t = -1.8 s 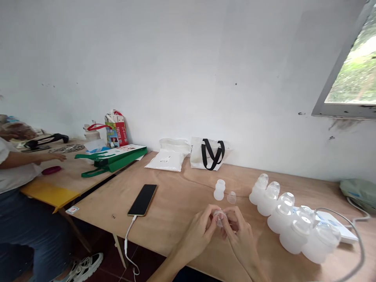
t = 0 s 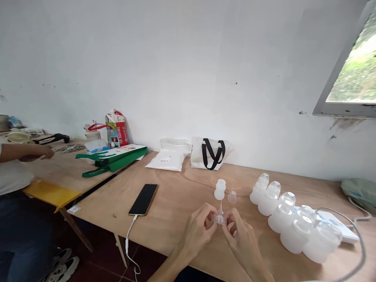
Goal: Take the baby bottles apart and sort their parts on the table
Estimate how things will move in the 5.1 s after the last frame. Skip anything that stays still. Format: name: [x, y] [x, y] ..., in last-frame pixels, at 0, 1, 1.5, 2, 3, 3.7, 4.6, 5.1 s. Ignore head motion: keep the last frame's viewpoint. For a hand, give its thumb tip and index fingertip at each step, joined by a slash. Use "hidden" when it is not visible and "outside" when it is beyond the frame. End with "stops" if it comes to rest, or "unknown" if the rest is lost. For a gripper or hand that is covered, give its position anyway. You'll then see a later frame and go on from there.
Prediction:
frosted baby bottle body: [220, 190] [220, 190] [220, 189] [208, 203] [206, 213] [210, 219] [208, 215] [208, 213]
translucent bottle screw ring: [220, 219] [243, 194] [224, 174] [225, 189] [231, 217] [234, 222] [229, 220] [227, 216]
clear silicone bottle nipple: [220, 211] [238, 196] [233, 191] [227, 186] [237, 218] [241, 224] [236, 221] [233, 218]
left hand: [214, 221]/[217, 221] [215, 216]/[216, 212] [216, 215]/[217, 214] [215, 212]/[207, 194] [209, 206]/[205, 206] [214, 215]/[207, 212] [213, 208]/[207, 208] [212, 208]/[206, 207]
right hand: [221, 221]/[224, 225] [234, 207]/[249, 190] [220, 184]/[225, 168] [219, 196]/[224, 181] [226, 227]/[228, 215] [228, 227]/[226, 219] [228, 224]/[226, 223] [230, 220]/[226, 214]

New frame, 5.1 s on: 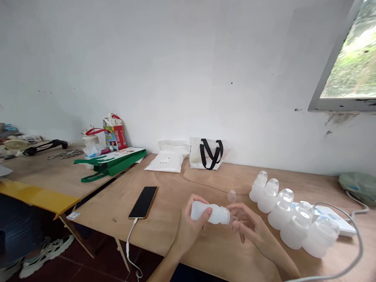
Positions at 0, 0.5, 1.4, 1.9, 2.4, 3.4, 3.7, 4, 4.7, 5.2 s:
frosted baby bottle body: [207, 213] [208, 212] [210, 215] [199, 200] [198, 198] [205, 220] [204, 210] [205, 212] [210, 219] [217, 227]
clear dome bottle cap: [231, 196] [231, 196] [231, 196] [231, 196] [230, 196] [228, 213] [229, 219] [228, 214] [228, 220] [230, 226]
translucent bottle screw ring: [226, 215] [225, 213] [226, 213] [214, 194] [212, 193] [216, 219] [214, 208] [215, 210] [224, 219] [228, 226]
clear silicone bottle nipple: [233, 217] [231, 215] [224, 200] [220, 192] [219, 191] [222, 219] [220, 206] [221, 208] hidden hidden
left hand: [211, 208]/[206, 207] [211, 209]/[206, 206] [217, 224]/[216, 212] [205, 205]/[199, 194] [203, 203]/[198, 193] [209, 228]/[208, 216] [209, 215]/[206, 208] [210, 216]/[206, 209] [218, 226]/[215, 214] [227, 238]/[221, 222]
right hand: [230, 219]/[226, 213] [225, 216]/[225, 221] [226, 215]/[221, 206] [236, 212]/[235, 196] [232, 224]/[229, 201] [229, 215]/[227, 211] [230, 212]/[229, 217] [233, 210]/[230, 212] [231, 207]/[234, 219] [232, 211]/[239, 224]

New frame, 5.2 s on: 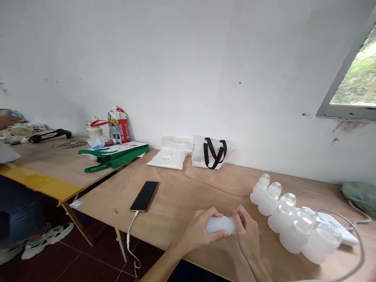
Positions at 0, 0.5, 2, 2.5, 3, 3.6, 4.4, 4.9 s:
frosted baby bottle body: [217, 226] [226, 230] [236, 208] [240, 185] [251, 186] stops
clear dome bottle cap: [233, 226] [236, 222] [240, 198] [244, 175] [257, 178] stops
translucent bottle screw ring: [229, 226] [233, 224] [239, 201] [243, 179] [255, 181] stops
left hand: [227, 237]/[222, 220] [234, 242]/[228, 229] [242, 214]/[238, 201] [238, 193]/[235, 183] [246, 192]/[247, 185] [245, 195]/[245, 186] [208, 191]/[212, 189] [209, 192]/[213, 191]
right hand: [233, 211]/[239, 224] [228, 213]/[231, 220] [242, 212]/[244, 197] [246, 210]/[247, 193] [246, 210]/[244, 196] [267, 206]/[262, 204] [216, 195]/[212, 191] [216, 196]/[212, 191]

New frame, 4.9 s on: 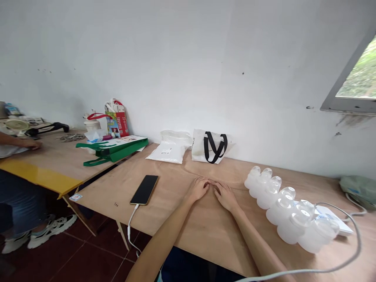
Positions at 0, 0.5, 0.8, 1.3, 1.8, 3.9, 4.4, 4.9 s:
frosted baby bottle body: [251, 180] [251, 180] [249, 180] [215, 183] [212, 181] [220, 184] [214, 182] [219, 182]
clear dome bottle cap: [256, 171] [256, 171] [237, 175] [207, 181] [205, 177] [214, 175] [207, 175] [205, 174]
translucent bottle screw ring: [254, 175] [254, 175] [237, 177] [210, 182] [208, 179] [216, 178] [211, 178] [216, 177]
left hand: [208, 186]/[212, 185] [208, 186]/[212, 185] [208, 186]/[212, 185] [209, 187]/[211, 177] [211, 180]/[210, 178] [217, 176]/[219, 175] [211, 172]/[212, 174] [208, 172]/[208, 173]
right hand: [216, 190]/[211, 185] [226, 183]/[222, 175] [248, 171]/[245, 167] [215, 182]/[210, 175] [211, 182]/[210, 177] [216, 185]/[217, 179] [212, 184]/[215, 181] unknown

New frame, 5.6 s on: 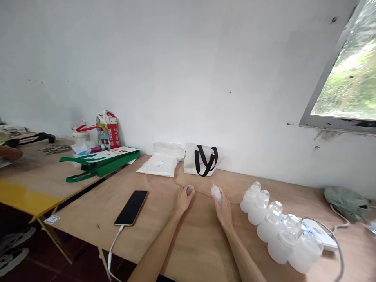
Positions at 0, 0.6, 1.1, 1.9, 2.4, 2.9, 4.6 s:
frosted baby bottle body: [217, 196] [215, 198] [213, 196] [217, 197] [211, 202] [214, 199] [211, 201]
clear dome bottle cap: [190, 190] [192, 193] [193, 194] [204, 201] [215, 201] [226, 201] [226, 201]
translucent bottle screw ring: [215, 190] [213, 192] [210, 190] [214, 190] [206, 196] [209, 193] [206, 196]
clear silicone bottle nipple: [213, 185] [212, 187] [208, 185] [212, 185] [203, 192] [206, 190] hidden
left hand: [194, 192]/[192, 188] [194, 196]/[194, 188] [195, 198]/[196, 189] [208, 206]/[213, 195] [210, 204]/[215, 201] [205, 193]/[209, 191] unknown
right hand: [214, 194]/[217, 188] [211, 197]/[213, 190] [210, 196]/[211, 188] [213, 195]/[215, 190] [205, 203]/[208, 195] [208, 198]/[208, 193] [206, 201]/[206, 196]

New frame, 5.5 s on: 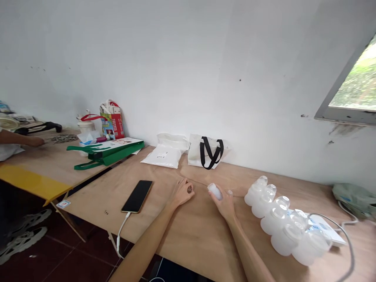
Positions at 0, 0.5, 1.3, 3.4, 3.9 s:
frosted baby bottle body: [216, 193] [211, 198] [221, 187] [193, 170] [193, 170]
translucent bottle screw ring: [211, 187] [206, 194] [203, 193] hidden [202, 193]
left hand: [192, 191]/[193, 190] [207, 194]/[210, 188] [208, 195]/[209, 186] [220, 179]/[222, 168] unknown
right hand: [211, 191]/[212, 187] [206, 198]/[206, 192] [221, 188]/[224, 181] [218, 187]/[218, 185] unknown

